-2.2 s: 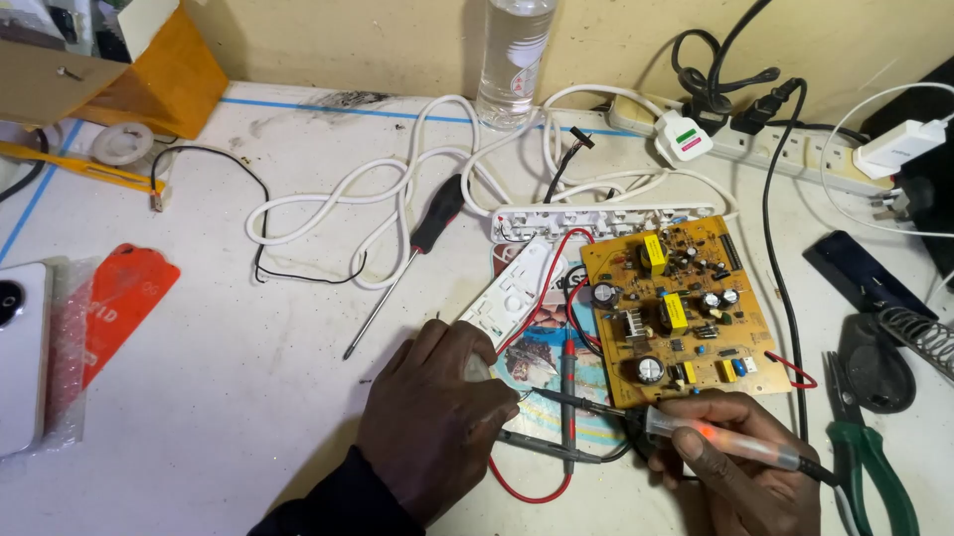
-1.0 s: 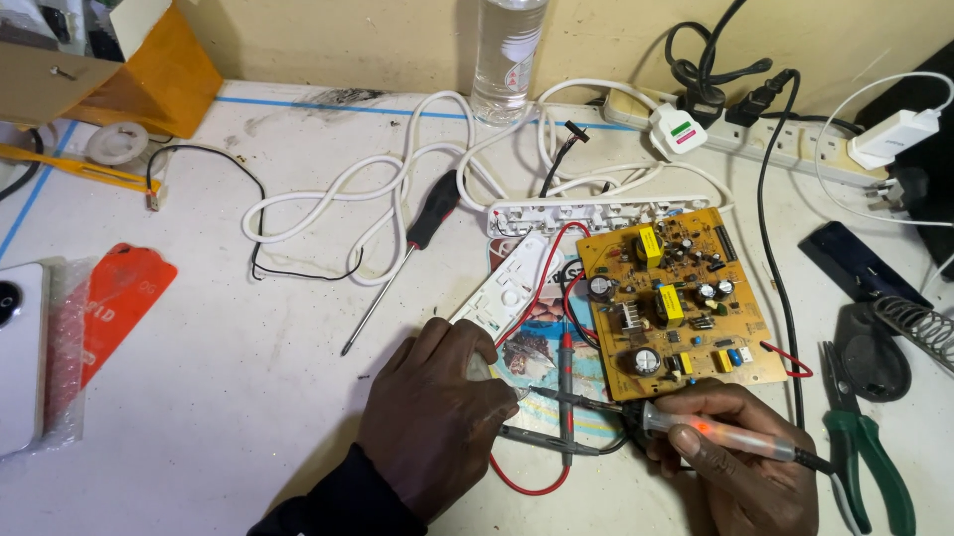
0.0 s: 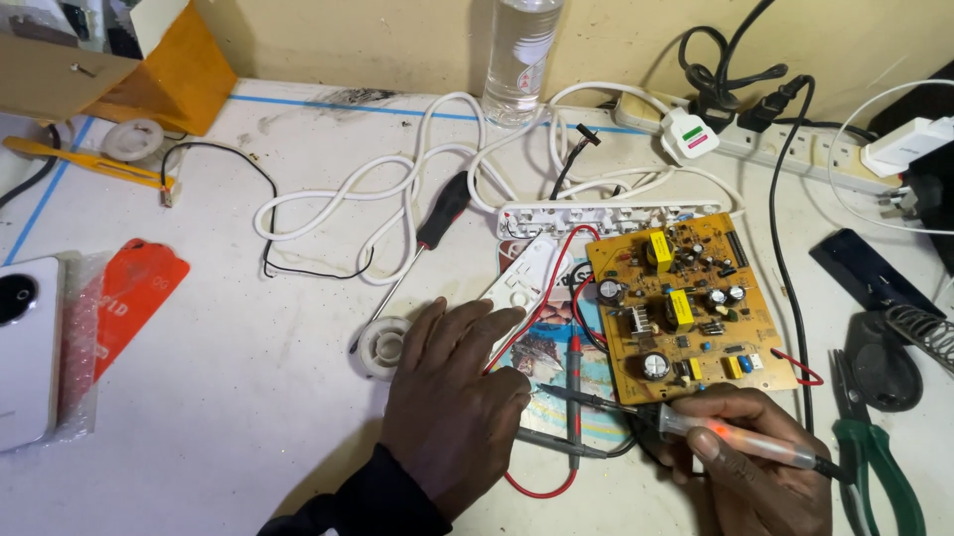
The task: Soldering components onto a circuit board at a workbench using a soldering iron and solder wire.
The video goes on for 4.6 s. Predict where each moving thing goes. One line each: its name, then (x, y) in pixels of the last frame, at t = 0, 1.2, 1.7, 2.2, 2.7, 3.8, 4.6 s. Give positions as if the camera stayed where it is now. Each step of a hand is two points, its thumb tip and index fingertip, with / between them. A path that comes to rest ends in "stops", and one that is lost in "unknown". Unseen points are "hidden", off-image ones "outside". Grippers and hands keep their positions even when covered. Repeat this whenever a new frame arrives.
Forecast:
soldering iron with clear handle: (686, 424) outside outside stops
short piece of thin bare wire: hidden (583, 386) (658, 449) (651, 457) (635, 451) (595, 399) (533, 309)
left hand: (515, 390)/(511, 408) (574, 380)/(567, 395) (644, 439)/(616, 453) (645, 446)/(631, 445) (641, 446)/(637, 458) (577, 407)/(569, 417) (516, 323)/(515, 324)
right hand: (697, 432)/(685, 411) outside/(923, 422) (692, 468)/(703, 430) (665, 456)/(665, 441) (634, 455)/(643, 451) (751, 398)/(757, 404) (814, 307)/(808, 284)

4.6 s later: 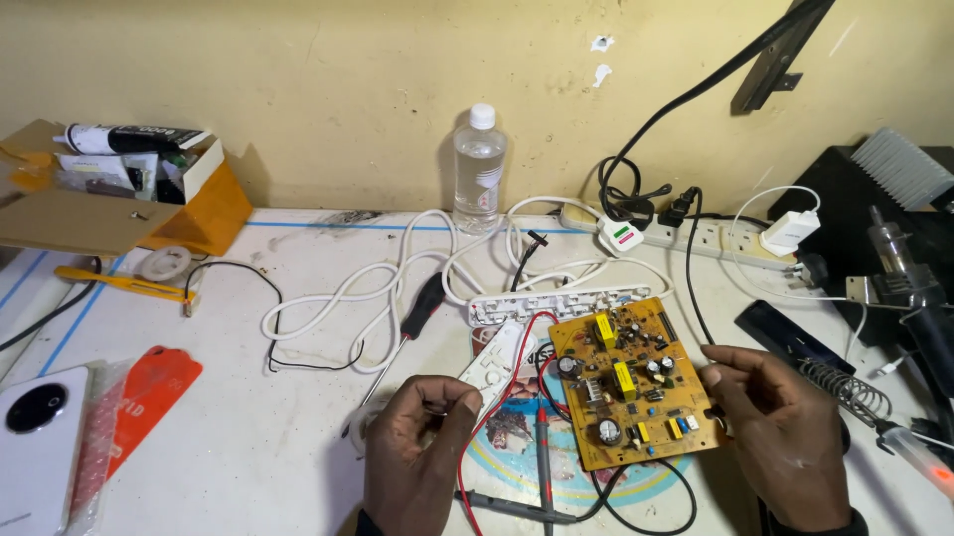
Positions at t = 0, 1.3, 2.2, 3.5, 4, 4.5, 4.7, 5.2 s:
soldering iron with clear handle: (902, 442) (902, 442) (902, 442) (902, 442) (847, 381) (794, 323) (774, 301) (598, 260)
short piece of thin bare wire: (489, 387) (549, 409) (533, 385) (509, 299) (506, 302) (499, 303) stops
left hand: (475, 399)/(476, 401) (520, 397)/(526, 394) (517, 392)/(513, 369) (508, 307)/(511, 308) (503, 318)/(505, 315) (499, 322)/(497, 316) (499, 322)/(497, 309) (498, 316)/(488, 296)
right hand: (711, 370)/(708, 351) (618, 427)/(620, 425) (698, 381)/(699, 351) (649, 316)/(656, 297) unknown

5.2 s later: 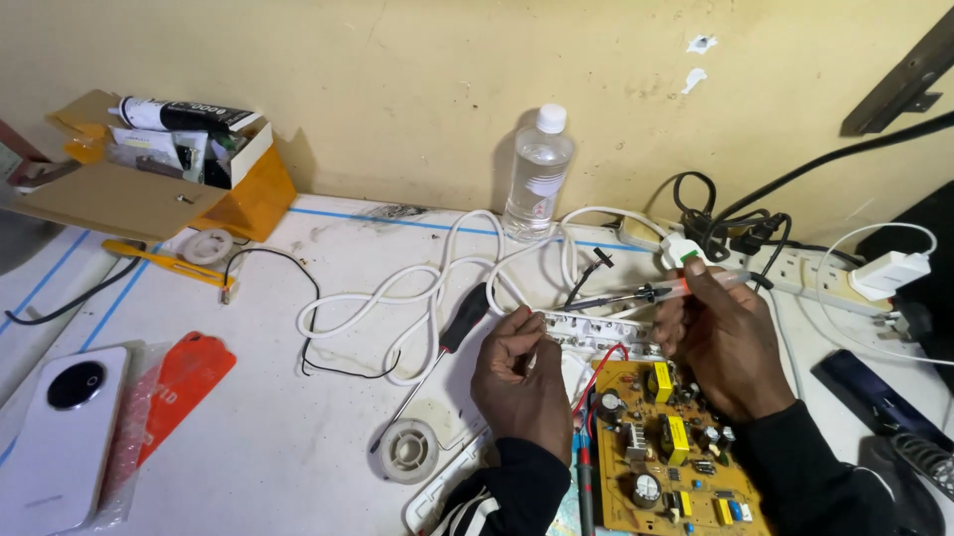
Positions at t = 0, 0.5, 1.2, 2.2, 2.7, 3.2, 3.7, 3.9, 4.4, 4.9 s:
left hand: (547, 343)/(538, 319) (547, 338)/(546, 327) (541, 344)/(545, 345) (541, 342)/(542, 338) (541, 336)/(535, 330) (540, 337)/(538, 336) stops
right hand: (689, 266)/(678, 295) (677, 266)/(652, 287) (681, 264)/(657, 292) (676, 265)/(654, 288) (676, 264)/(669, 293) (672, 266)/(666, 292) (684, 263)/(655, 293) stops

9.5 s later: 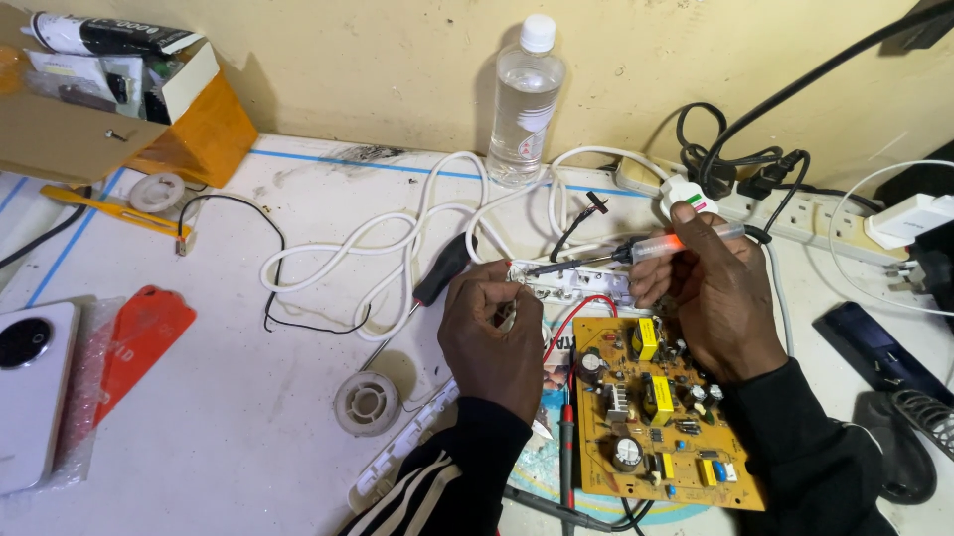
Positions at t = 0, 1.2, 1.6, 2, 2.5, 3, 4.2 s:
soldering iron with clear handle: (647, 247) (653, 245) (650, 240) (649, 242) (653, 240) (656, 242) (697, 270)
left hand: (522, 290)/(518, 299) (522, 289)/(520, 298) (521, 288)/(523, 296) (523, 289)/(524, 295) (528, 290)/(532, 301) (529, 290)/(533, 302) (371, 437)/(362, 364)
right hand: (683, 214)/(656, 247) (687, 207)/(661, 248) (684, 199)/(662, 246) (684, 202)/(656, 242) (685, 202)/(658, 253) (688, 202)/(667, 250) (743, 241)/(711, 254)

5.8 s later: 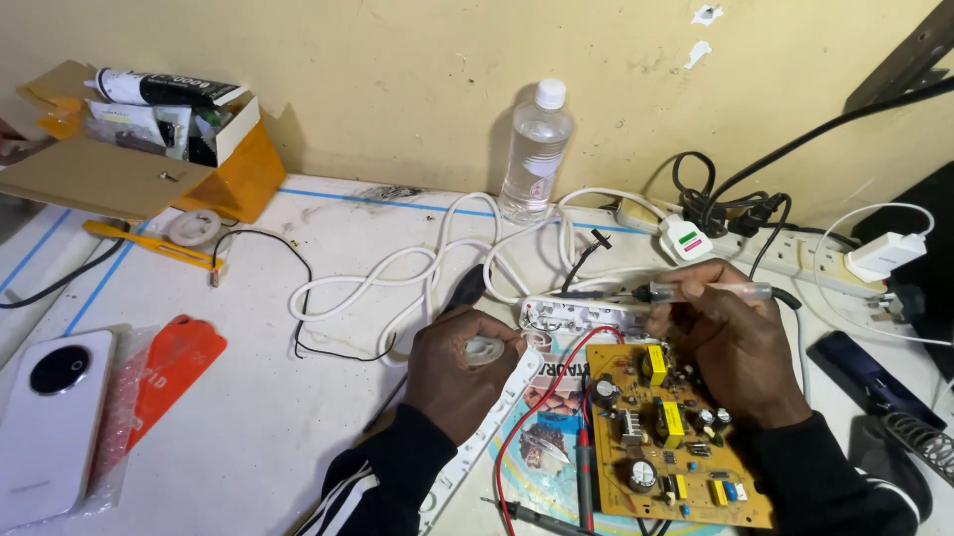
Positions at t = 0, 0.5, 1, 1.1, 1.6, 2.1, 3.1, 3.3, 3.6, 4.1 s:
soldering iron with clear handle: (666, 292) (662, 301) (658, 303) (658, 303) (659, 303) (666, 299) (693, 298) (693, 297) (691, 297) (704, 291)
spool of solder wire: (481, 350) (482, 349) (484, 348) (484, 348) (485, 347) (458, 353) stops
left hand: (520, 339)/(516, 347) (519, 338)/(515, 347) (519, 339)/(514, 346) (519, 339)/(514, 346) (521, 339)/(516, 347) (475, 346)/(475, 335) (566, 343)/(544, 356) (570, 338)/(546, 355) (565, 343)/(548, 355) (553, 352)/(555, 362)
right hand: (690, 284)/(674, 282) (683, 292)/(664, 293) (681, 292)/(669, 298) (681, 293)/(668, 299) (680, 292)/(669, 298) (694, 292)/(679, 295) (716, 289)/(693, 287) (714, 289)/(692, 288) (714, 288)/(692, 287) (725, 279)/(704, 281)

